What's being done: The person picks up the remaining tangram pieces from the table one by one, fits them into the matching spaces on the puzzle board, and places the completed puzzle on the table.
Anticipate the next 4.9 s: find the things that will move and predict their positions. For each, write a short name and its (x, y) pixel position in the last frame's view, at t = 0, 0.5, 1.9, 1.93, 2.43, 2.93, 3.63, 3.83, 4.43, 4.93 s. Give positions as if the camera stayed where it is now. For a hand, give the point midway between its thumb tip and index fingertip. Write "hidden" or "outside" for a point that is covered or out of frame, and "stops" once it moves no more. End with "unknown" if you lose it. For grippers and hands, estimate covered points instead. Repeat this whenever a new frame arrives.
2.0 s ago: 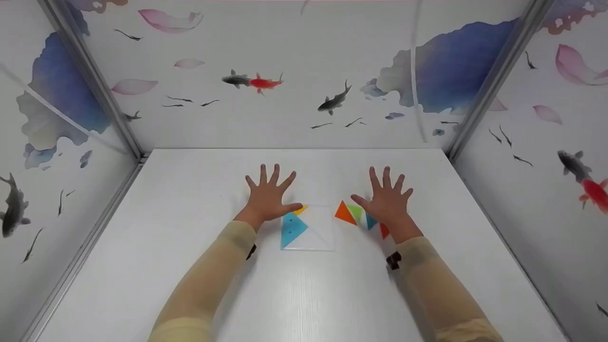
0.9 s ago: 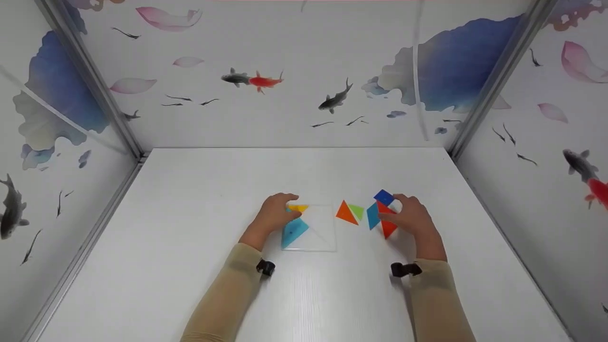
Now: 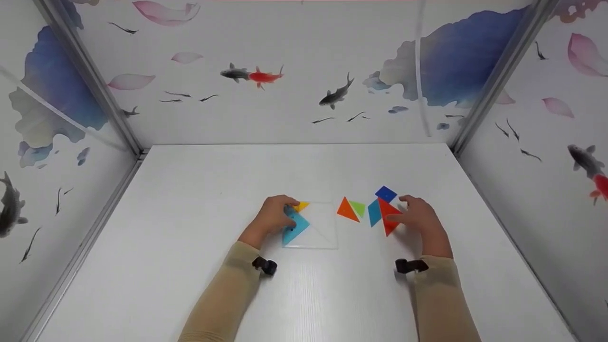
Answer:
large red triangle tangram piece: (389, 216) (389, 216) (388, 212) (388, 212) (390, 213) (393, 211) (398, 207) (400, 206) (391, 200) (381, 199)

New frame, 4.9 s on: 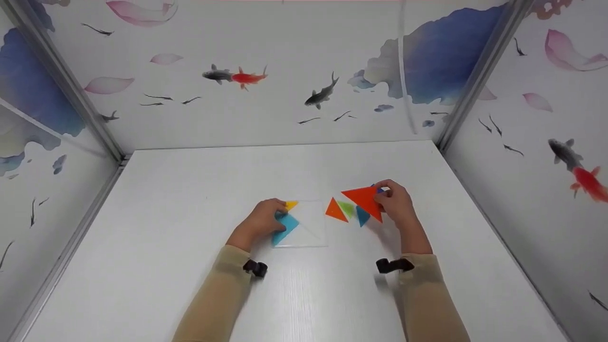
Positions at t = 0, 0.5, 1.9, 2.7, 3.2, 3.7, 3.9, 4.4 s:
large red triangle tangram piece: (366, 199) (360, 203) (329, 215) (318, 222) (313, 227) stops
right hand: (378, 192) (371, 194) (338, 204) (326, 211) (321, 215) stops

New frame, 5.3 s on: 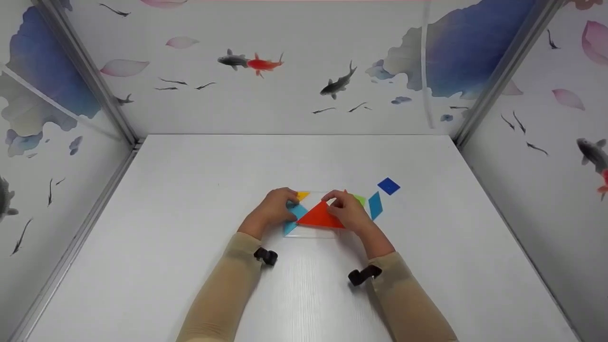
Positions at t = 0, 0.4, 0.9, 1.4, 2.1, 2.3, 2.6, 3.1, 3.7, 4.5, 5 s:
large red triangle tangram piece: (320, 218) (317, 220) (313, 223) (311, 225) stops
right hand: (329, 206) (326, 207) (322, 211) (320, 212) stops

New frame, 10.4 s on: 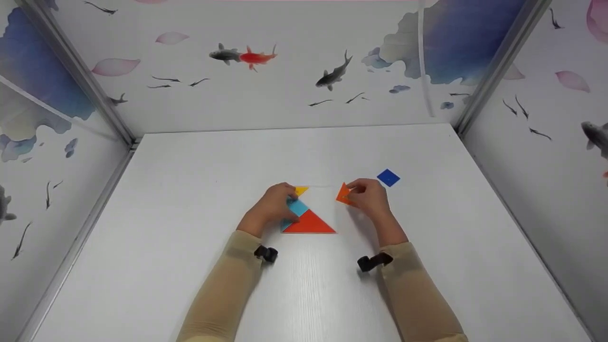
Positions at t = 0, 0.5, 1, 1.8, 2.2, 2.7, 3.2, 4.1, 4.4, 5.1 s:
right hand: (352, 192) (363, 188) (376, 185) (384, 190) (383, 192) (380, 195) (376, 198) (373, 202) (375, 201) (382, 197)

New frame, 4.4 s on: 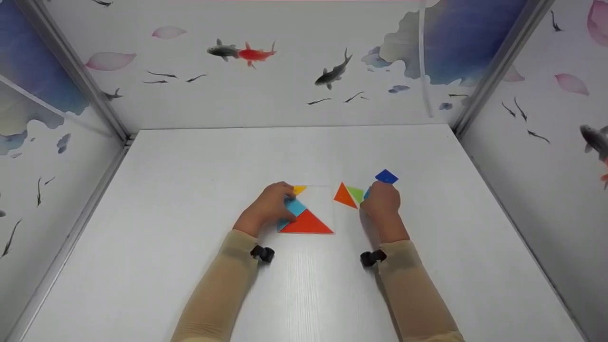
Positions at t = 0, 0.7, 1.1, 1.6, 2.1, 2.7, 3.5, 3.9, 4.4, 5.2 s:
blue parallelogram tangram piece: (367, 194) (370, 192) (378, 192) (377, 188) (371, 188) (367, 187) (358, 189) (354, 189) (349, 191) (340, 198)
right hand: (373, 202) (380, 197) (392, 194) (387, 185) (380, 187) (375, 188) (366, 189) (362, 189) (357, 192) (348, 197)

